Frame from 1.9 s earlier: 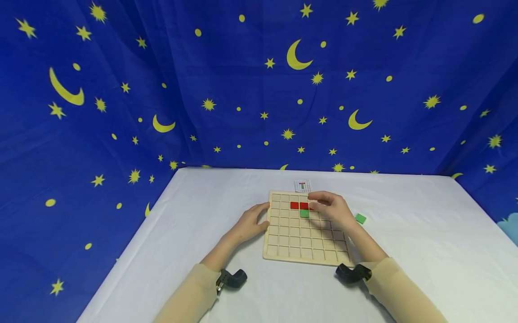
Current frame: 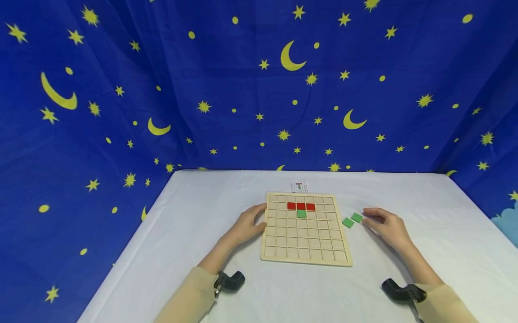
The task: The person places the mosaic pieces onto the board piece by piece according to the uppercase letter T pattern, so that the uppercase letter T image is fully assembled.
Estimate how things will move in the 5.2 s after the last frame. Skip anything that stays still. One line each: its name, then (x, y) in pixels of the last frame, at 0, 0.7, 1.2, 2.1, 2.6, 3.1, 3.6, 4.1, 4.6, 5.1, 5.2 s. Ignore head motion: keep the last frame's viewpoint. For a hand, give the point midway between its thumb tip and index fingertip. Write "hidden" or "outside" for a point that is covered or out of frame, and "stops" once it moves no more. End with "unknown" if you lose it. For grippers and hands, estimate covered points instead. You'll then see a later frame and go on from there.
green square mosaic tile: (357, 218) (357, 218) (357, 217) (354, 194) (330, 197) (311, 204) (306, 210) (303, 219) stops
right hand: (362, 215) (360, 217) (360, 217) (355, 195) (331, 197) (312, 204) (306, 210) (303, 219) stops

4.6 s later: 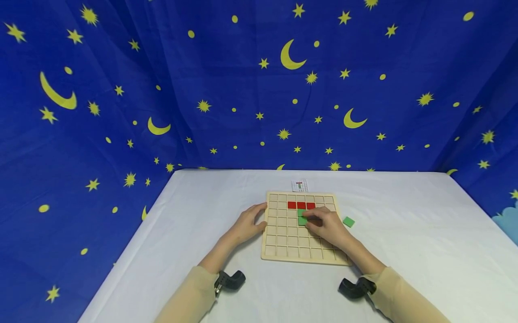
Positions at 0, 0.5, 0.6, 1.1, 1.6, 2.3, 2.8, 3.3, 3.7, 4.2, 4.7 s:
green square mosaic tile: (348, 222) (348, 222) (348, 222) (348, 222) (348, 222) (348, 222) (348, 222) (348, 222) (349, 221) (350, 221) (356, 208)
right hand: (302, 220) (302, 220) (303, 218) (316, 204) (344, 201) (354, 212) (350, 217) (348, 222) (350, 221) (352, 220) (358, 207)

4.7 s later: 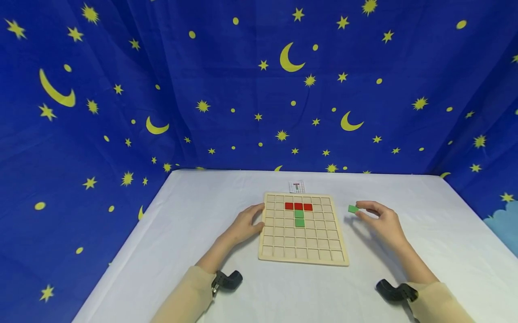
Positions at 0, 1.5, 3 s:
green square mosaic tile: (353, 209) (307, 217) hidden
right hand: (354, 208) (309, 216) unknown

